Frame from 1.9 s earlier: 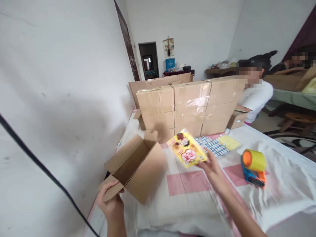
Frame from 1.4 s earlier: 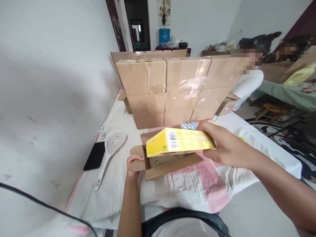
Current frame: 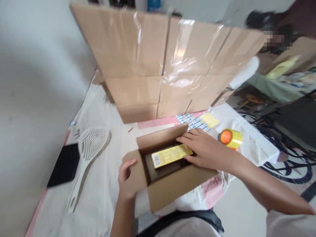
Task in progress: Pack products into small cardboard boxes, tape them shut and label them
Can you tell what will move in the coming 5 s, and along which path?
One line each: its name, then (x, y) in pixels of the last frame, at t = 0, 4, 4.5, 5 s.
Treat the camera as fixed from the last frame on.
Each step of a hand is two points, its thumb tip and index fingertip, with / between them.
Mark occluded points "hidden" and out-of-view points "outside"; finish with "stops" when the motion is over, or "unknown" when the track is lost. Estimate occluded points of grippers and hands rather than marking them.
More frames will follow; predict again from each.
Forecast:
small cardboard box: (168, 169) (190, 141) (193, 143) (182, 158)
right hand: (185, 153)/(178, 142) (201, 147)/(190, 144) (200, 150)/(189, 147) (196, 150)/(193, 149)

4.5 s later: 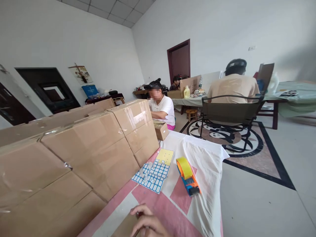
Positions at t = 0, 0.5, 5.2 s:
small cardboard box: (129, 228) outside outside

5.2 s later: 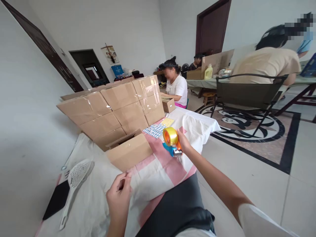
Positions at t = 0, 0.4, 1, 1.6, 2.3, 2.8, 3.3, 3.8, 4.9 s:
tape dispenser with yellow roll: hidden (169, 136) (176, 135) (174, 132) stops
strip of clear tape: hidden (131, 166) (139, 172) (148, 178) (150, 142) (115, 142) (118, 142) (118, 144) (120, 144)
left hand: (130, 174)/(129, 176) (129, 162)/(128, 166) (134, 167)/(135, 170) (147, 176)/(152, 176) (122, 160)/(123, 152) (127, 153)/(125, 146) (128, 154)/(118, 144) (128, 154)/(117, 142) (124, 156)/(128, 149)

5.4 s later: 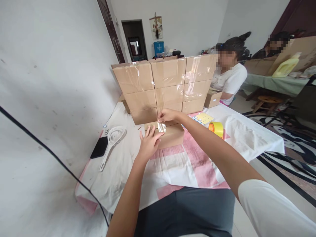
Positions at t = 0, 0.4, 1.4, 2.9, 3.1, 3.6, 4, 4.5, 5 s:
small cardboard box: (165, 135) (163, 135) (160, 133) (143, 135) (142, 136) stops
strip of clear tape: (161, 127) (159, 125) (162, 125) (151, 123) (149, 123) (148, 124) stops
left hand: (158, 139)/(163, 133) (158, 139)/(162, 133) (169, 137)/(170, 129) (154, 137)/(154, 131) (153, 139)/(153, 132) (156, 140)/(153, 132) stops
right hand: (159, 122)/(161, 123) (158, 121)/(159, 116) (206, 117)/(204, 116) (171, 131)/(171, 132) (170, 130)/(171, 131) (169, 131)/(168, 124) stops

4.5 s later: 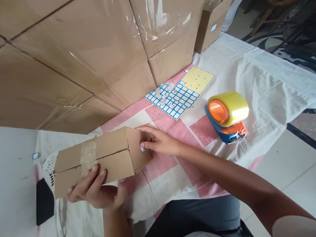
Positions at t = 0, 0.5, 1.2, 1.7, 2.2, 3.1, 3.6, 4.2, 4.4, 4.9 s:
small cardboard box: (100, 161) (100, 162) (102, 159) (103, 158) (106, 154) (107, 154) (106, 151) stops
strip of clear tape: (89, 154) (88, 156) (88, 156) (91, 156) (95, 154) stops
half-used label sheet with yellow backing: (193, 86) (193, 86) (193, 86) (193, 86) (188, 89) (189, 92) (188, 84) (197, 83) stops
left hand: (122, 175)/(106, 171) (121, 177)/(105, 173) (120, 177)/(106, 173) (120, 176)/(104, 171) (116, 179)/(105, 172) (116, 176)/(103, 170) (198, 99)/(196, 83) (188, 72)/(185, 58) (186, 66)/(188, 56) (173, 44)/(176, 37)
right hand: (139, 146)/(134, 131) (141, 147)/(134, 130) (143, 139)/(145, 138) (175, 92)/(169, 86) (184, 83)/(177, 82) (190, 85)/(185, 82) (187, 72)/(175, 65) (190, 70)/(180, 55) (191, 64)/(182, 54) (197, 65)/(193, 64)

